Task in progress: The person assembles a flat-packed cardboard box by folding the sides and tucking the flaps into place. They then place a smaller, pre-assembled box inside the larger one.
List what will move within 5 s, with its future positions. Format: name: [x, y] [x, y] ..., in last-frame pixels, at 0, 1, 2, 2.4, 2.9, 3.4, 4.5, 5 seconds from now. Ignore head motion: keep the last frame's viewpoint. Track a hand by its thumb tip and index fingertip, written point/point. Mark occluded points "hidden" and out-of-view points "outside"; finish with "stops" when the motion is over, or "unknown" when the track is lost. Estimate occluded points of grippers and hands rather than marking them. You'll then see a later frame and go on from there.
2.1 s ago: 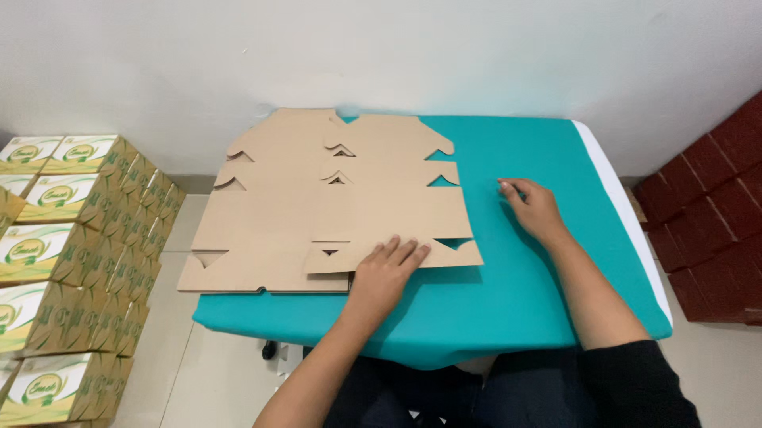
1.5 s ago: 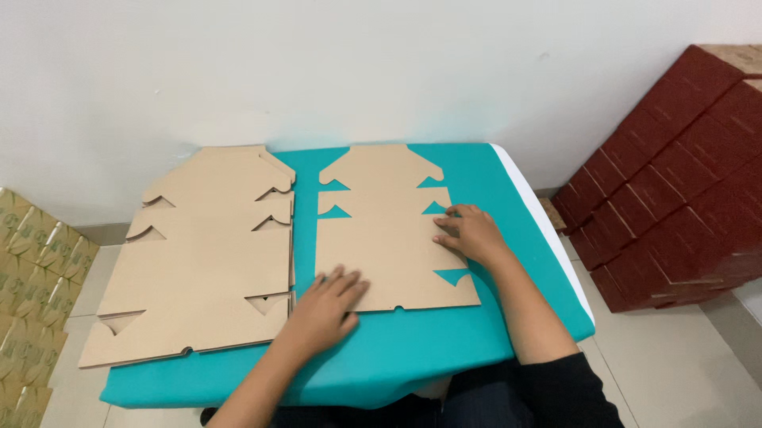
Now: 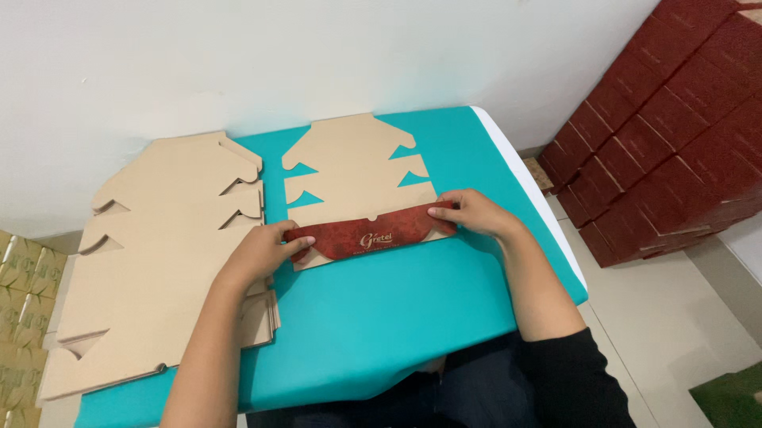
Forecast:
left hand: [307, 240]/[303, 242] [326, 255]/[329, 244] [355, 277]/[352, 260] [353, 277]/[344, 264] [347, 271]/[340, 265] [342, 279]/[336, 265] [304, 243]/[297, 233] [299, 231]/[285, 188]
right hand: [431, 210]/[433, 217] [422, 220]/[430, 208] [376, 264]/[370, 260] [386, 261]/[389, 257] [420, 251]/[416, 253] [431, 244]/[425, 249] [433, 240]/[427, 207] [429, 192]/[428, 172]

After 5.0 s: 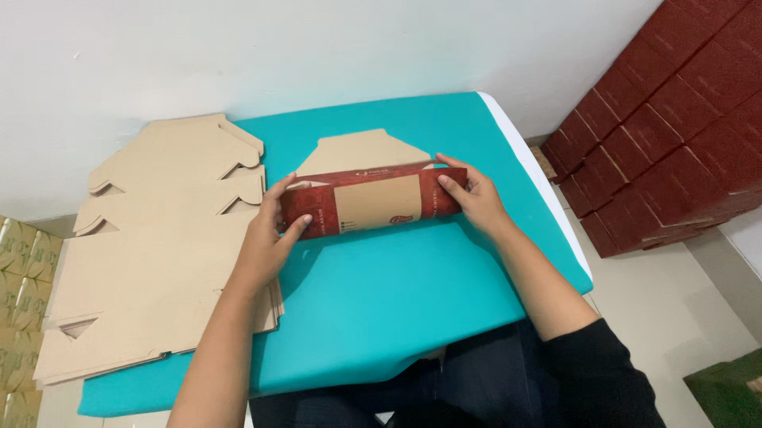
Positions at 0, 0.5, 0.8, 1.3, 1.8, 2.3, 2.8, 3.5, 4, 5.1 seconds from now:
red and brown die-cut cardboard box blank: [371, 193] [364, 193] [362, 189] [360, 190] [362, 189] [362, 190] [362, 190] [363, 192] [365, 179] [360, 169]
left hand: [305, 216]/[290, 172] [330, 221]/[336, 198] [351, 251]/[356, 223] [353, 254]/[357, 227] [356, 263]/[358, 231] [355, 263]/[358, 236] [347, 259]/[345, 242] [327, 252]/[287, 211] [317, 232]/[282, 181] [351, 250]/[357, 225]
right hand: [437, 179]/[436, 157] [420, 170]/[420, 150] [417, 171]/[427, 145] [401, 198]/[410, 162] [382, 239]/[369, 236] [391, 236]/[386, 235] [430, 227]/[424, 227] [433, 215]/[448, 191] [430, 201]/[446, 159] [411, 185]/[433, 155]

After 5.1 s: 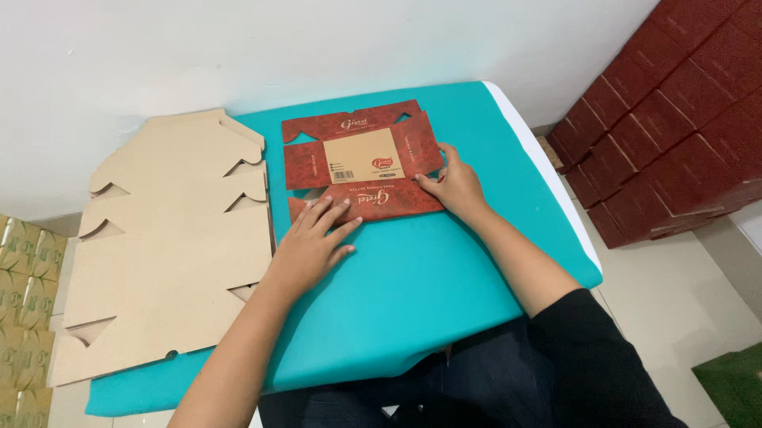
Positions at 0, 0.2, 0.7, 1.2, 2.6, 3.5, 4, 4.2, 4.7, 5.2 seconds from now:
red and brown die-cut cardboard box blank: [362, 164] [363, 166] [364, 166] [368, 167] [370, 167] [372, 164] [387, 170] [381, 176] [367, 152] [389, 203]
left hand: [354, 247]/[360, 221] [355, 254]/[360, 222] [356, 255]/[360, 227] [359, 259]/[361, 230] [350, 277]/[333, 237] [312, 225]/[304, 209] [301, 186]/[289, 208] [295, 165]/[283, 161] [284, 195]/[283, 172] [234, 192]/[229, 165]
right hand: [415, 179]/[437, 148] [415, 183]/[437, 150] [388, 227]/[375, 219] [386, 237]/[378, 229] [439, 225]/[430, 223] [454, 201]/[457, 184] [463, 198]/[460, 196] [462, 198]/[457, 192] [465, 197]/[459, 192] [471, 211]/[465, 206]

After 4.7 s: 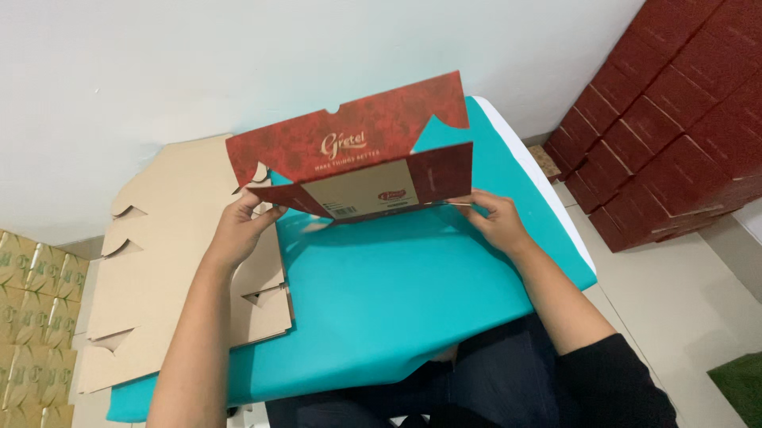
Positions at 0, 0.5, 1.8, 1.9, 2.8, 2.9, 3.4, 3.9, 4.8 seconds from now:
red and brown die-cut cardboard box blank: [361, 166] [382, 213] [384, 202] stops
left hand: [285, 209]/[284, 188] [240, 209]/[236, 184] [339, 294]/[327, 240] [340, 298]/[327, 241] [334, 298]/[325, 241] [336, 298]/[322, 242] [333, 294]/[321, 254] [312, 250]/[298, 217] [319, 259]/[317, 251]
right hand: [456, 205]/[449, 200] [458, 217]/[453, 212] [395, 263]/[388, 224] [393, 263]/[388, 225] [360, 285]/[347, 239] [348, 291]/[336, 251] [336, 276]/[335, 262] [328, 236]/[329, 235] [324, 228]/[321, 212]

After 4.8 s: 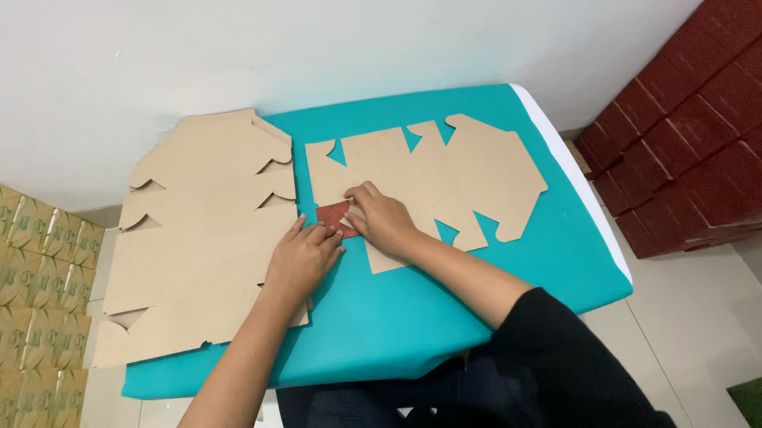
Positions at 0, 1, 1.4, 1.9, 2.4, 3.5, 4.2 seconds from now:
left hand: [342, 247]/[340, 239] [335, 246]/[327, 242] [338, 248]/[329, 245] [367, 268]/[355, 231] [378, 269]/[355, 229] [397, 271]/[380, 227] [395, 273]/[380, 229]
right hand: [349, 215]/[347, 198] [373, 240]/[367, 239] [392, 231]/[377, 223] [441, 260]/[435, 241] [429, 198]/[429, 202] [410, 206]/[407, 201] [428, 228]/[419, 221]

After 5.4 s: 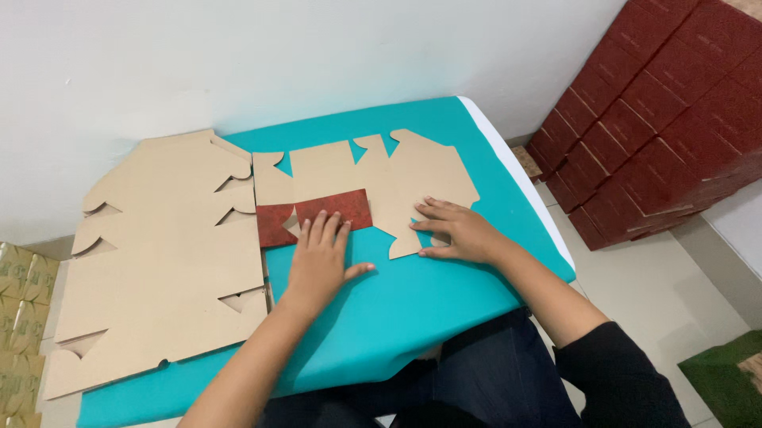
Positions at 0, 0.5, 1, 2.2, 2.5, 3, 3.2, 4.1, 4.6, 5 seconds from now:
left hand: [373, 268]/[347, 225] [389, 270]/[363, 219] [388, 262]/[377, 221] [388, 263]/[377, 223] [388, 265]/[375, 223] [388, 265]/[376, 222] [409, 255]/[394, 216] [390, 217]/[393, 205] [390, 221]/[400, 213] [413, 229]/[417, 208]
right hand: [420, 255]/[412, 227] [412, 224]/[410, 224] [394, 187]/[397, 186] [419, 221]/[417, 221] [444, 223]/[429, 207] [451, 243]/[450, 219] [449, 239]/[449, 220] [441, 245]/[441, 221] [439, 191]/[439, 190] [422, 177]/[429, 180]

